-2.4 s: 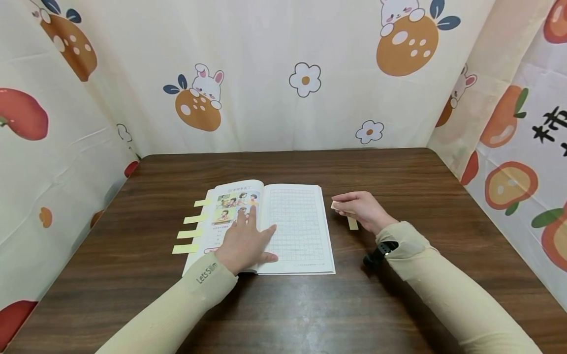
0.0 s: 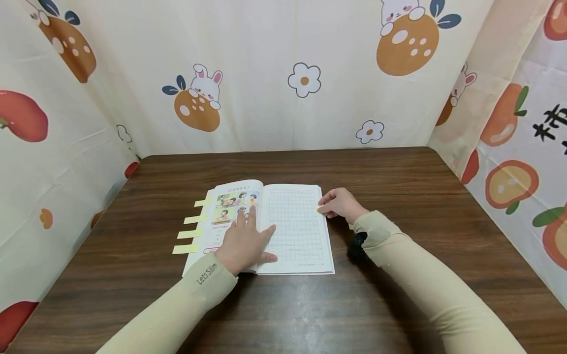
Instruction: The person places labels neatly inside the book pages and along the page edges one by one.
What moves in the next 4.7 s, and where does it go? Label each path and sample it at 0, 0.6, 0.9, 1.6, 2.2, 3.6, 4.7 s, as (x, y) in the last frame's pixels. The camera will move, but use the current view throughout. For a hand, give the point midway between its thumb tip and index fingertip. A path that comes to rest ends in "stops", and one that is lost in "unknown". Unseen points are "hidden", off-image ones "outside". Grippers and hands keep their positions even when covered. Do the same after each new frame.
right hand: (319, 209) (334, 211) (343, 218) (352, 230) (353, 218) (352, 215) (349, 213)

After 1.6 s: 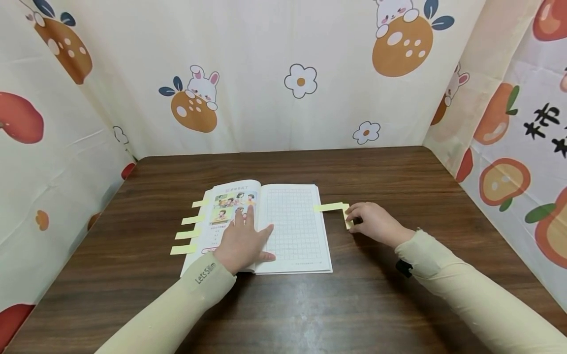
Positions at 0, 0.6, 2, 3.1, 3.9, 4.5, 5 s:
right hand: (349, 229) (351, 217) (349, 213) stops

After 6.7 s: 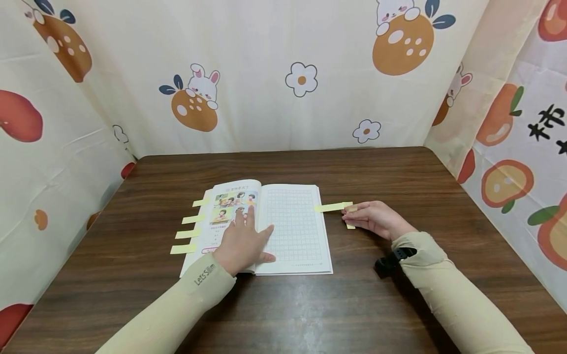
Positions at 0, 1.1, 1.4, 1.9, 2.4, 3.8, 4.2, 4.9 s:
yellow sticky label: (353, 208) (347, 201) (338, 205) (333, 215) (324, 217) (322, 217) (322, 218) (330, 216)
right hand: (346, 214) (339, 198) (332, 203) (322, 211) (321, 217) (321, 219) (323, 220) (341, 215)

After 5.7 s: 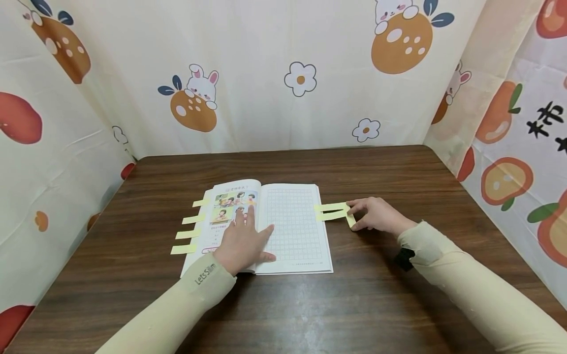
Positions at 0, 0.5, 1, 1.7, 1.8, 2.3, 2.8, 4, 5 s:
yellow sticky label: hidden hidden (351, 214) (351, 213) (351, 213) (351, 208) (352, 200) stops
right hand: (351, 223) (352, 225) (353, 215) (349, 215) (350, 214) (349, 214) (348, 210) stops

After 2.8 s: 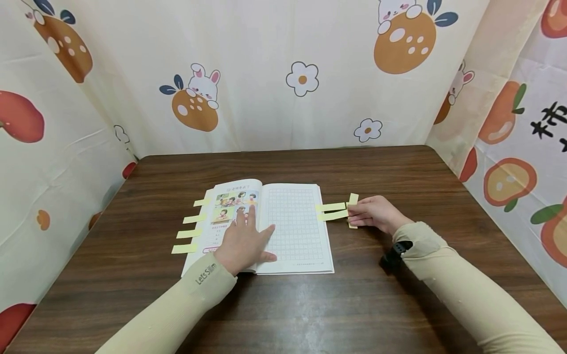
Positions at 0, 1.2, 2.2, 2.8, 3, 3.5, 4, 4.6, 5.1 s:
yellow sticky label: (353, 201) (357, 201) (357, 201) (363, 213) (362, 210) (361, 210) (352, 205) (338, 221) (330, 226)
right hand: (349, 210) (352, 210) (350, 207) (353, 207) (356, 204) (352, 202) (348, 202) (331, 219) (325, 227)

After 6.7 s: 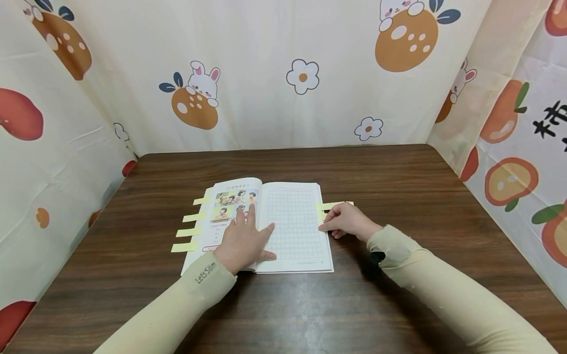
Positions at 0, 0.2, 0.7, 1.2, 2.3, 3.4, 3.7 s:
yellow sticky label: hidden hidden hidden hidden (352, 213) (357, 202) (356, 202)
right hand: (324, 229) (325, 230) (340, 223) (352, 219) (354, 215) (350, 212) (350, 211)

